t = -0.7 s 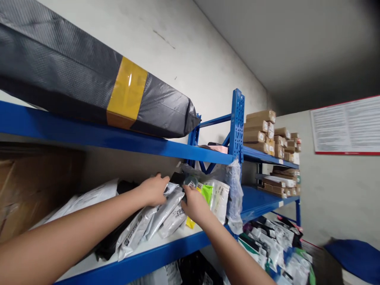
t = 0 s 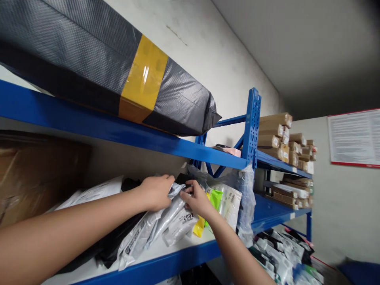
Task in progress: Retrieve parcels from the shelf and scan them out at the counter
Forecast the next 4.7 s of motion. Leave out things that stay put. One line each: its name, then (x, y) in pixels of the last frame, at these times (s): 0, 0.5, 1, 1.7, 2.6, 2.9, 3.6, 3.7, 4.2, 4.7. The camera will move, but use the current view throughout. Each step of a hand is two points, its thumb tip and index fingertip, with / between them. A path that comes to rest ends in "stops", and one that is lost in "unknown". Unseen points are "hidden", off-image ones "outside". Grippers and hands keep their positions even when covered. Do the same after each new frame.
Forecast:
small white parcel numbered 2002: (181, 224) (179, 232) (179, 232) (179, 232) hidden hidden hidden hidden hidden hidden
light grey mailer parcel: (166, 217) (170, 220) (170, 224) (171, 226) hidden hidden hidden hidden hidden hidden
pale blue mailer parcel: (159, 215) (153, 222) (155, 212) (168, 208) (179, 193) (188, 202) stops
white mailer with shipping label: (140, 236) (137, 237) (137, 237) (141, 234) (164, 212) (169, 197) (175, 198) (177, 198) hidden hidden
white mailer with shipping label: hidden hidden hidden hidden hidden (149, 221) (157, 215) (157, 213) (163, 202) (147, 224)
left hand: (167, 197)/(171, 187) (161, 194)/(176, 181) (155, 190)/(163, 179) (156, 196)/(165, 193) (146, 205)/(152, 206) (146, 211)/(149, 206) (138, 207)/(138, 210) (137, 206)/(136, 210) (150, 238)/(151, 213) unknown
right hand: (183, 191)/(183, 185) (192, 210)/(182, 203) (194, 215)/(183, 207) (194, 208)/(183, 203) (180, 218)/(171, 209) (167, 226)/(158, 209) (167, 229)/(167, 218) (165, 233)/(166, 222) (160, 229)/(159, 208) (167, 227)/(163, 231)

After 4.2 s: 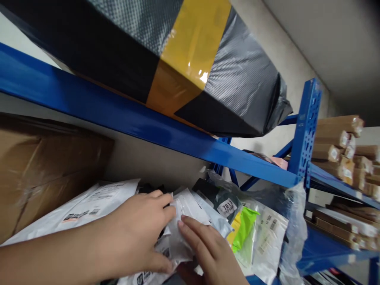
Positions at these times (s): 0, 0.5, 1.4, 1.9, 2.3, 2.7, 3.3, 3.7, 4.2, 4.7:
black mailer parcel: hidden hidden (106, 249) (112, 240) (112, 237) (116, 236) (110, 231) (111, 228) (114, 224) (133, 227)
white mailer with shipping label: (187, 218) (166, 242) (154, 282) (152, 284) outside hidden hidden hidden hidden hidden
glossy white mailer parcel: hidden hidden (147, 244) (151, 244) (152, 245) (174, 219) (186, 216) stops
thin white mailer parcel: hidden hidden hidden (148, 209) (147, 208) (148, 249) (154, 240) (154, 240) (155, 236) (137, 281)
right hand: (184, 258)/(182, 226) (192, 255)/(185, 257) (161, 281)/(160, 254) (158, 275)/(162, 255) (164, 276)/(170, 265) outside/(150, 246) outside/(160, 256) outside/(160, 258) (165, 274)/(160, 256) (167, 254)/(159, 218)

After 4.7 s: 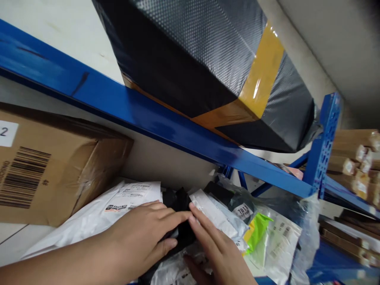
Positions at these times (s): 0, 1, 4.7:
black mailer parcel: (177, 222) (174, 228) (127, 279)
left hand: (171, 239)/(189, 218) (153, 236)/(163, 216) unknown

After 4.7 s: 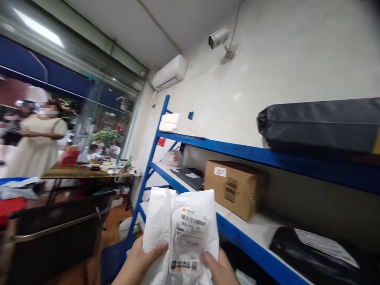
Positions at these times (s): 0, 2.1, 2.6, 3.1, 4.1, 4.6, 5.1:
large white mailer parcel: (180, 236) hidden (77, 168) (77, 168) (77, 168) (84, 166) (94, 169)
smartphone with charging cable: hidden (89, 150) (112, 169) (105, 168) (109, 158) stops
right hand: (192, 253)/(188, 242) (68, 160)/(70, 162) (109, 172)/(114, 172) (103, 171)/(106, 172) (109, 161)/(108, 161) stops

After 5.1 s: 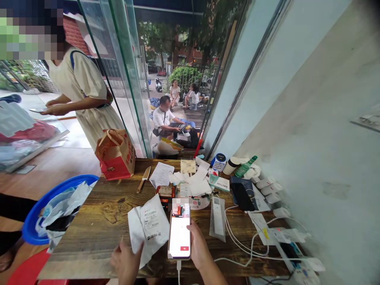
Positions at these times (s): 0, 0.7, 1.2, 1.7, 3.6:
large white mailer parcel: (148, 227) (146, 225) (150, 235) hidden (163, 190)
smartphone with charging cable: (180, 230) (177, 232) (192, 232) (192, 228) (192, 228)
left hand: (145, 237)/(131, 233) (165, 218)/(174, 220) (147, 264)/(154, 253) unknown
right hand: (185, 226)/(182, 219) (182, 224)/(178, 220) (192, 221)/(192, 226) (214, 187)/(214, 185) (198, 192)/(200, 194)

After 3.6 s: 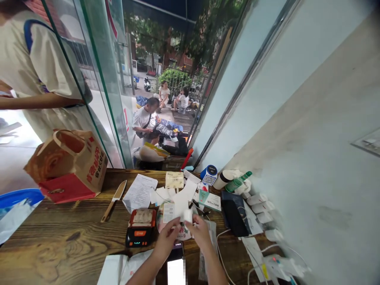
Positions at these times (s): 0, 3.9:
white label paper roll: (188, 216) (152, 230)
left hand: (180, 225)/(179, 219) (153, 224)/(153, 223)
right hand: (186, 218)/(187, 219) (158, 229)/(160, 222)

